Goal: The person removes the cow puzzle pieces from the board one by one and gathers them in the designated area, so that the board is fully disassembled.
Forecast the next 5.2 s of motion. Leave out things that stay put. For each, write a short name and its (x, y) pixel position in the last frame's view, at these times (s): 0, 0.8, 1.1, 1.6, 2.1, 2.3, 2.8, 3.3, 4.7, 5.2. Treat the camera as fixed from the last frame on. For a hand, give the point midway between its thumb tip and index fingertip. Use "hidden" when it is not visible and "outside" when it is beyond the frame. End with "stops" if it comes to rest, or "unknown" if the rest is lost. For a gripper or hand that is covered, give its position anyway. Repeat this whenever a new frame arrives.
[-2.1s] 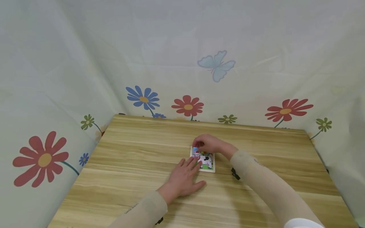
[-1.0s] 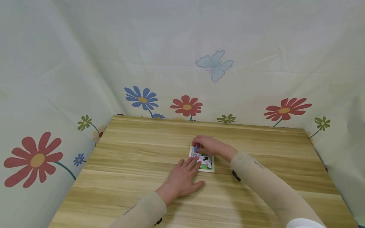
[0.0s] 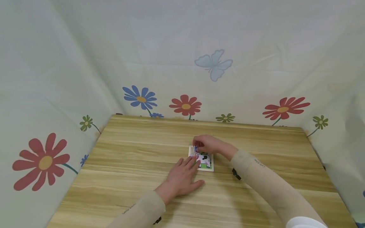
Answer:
blue corner puzzle piece with cow's head: (196, 149) (194, 149) (195, 146) (217, 144) (229, 151) (228, 152) (229, 151) hidden hidden hidden
right hand: (191, 148) (191, 146) (194, 143) (213, 140) (223, 146) (222, 147) (223, 146) (206, 143) (197, 150) (197, 150)

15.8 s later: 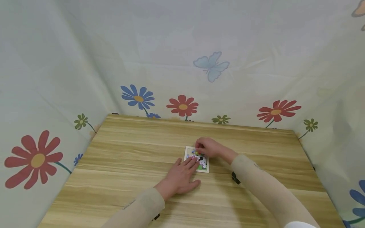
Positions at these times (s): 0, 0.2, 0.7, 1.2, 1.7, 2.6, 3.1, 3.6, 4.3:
blue puzzle piece with yellow sunflower: (196, 152) (196, 152) (196, 151) (195, 149) (204, 147) (235, 152) (233, 152) stops
right hand: (193, 149) (193, 149) (193, 149) (191, 146) (201, 145) (230, 150) (228, 149) stops

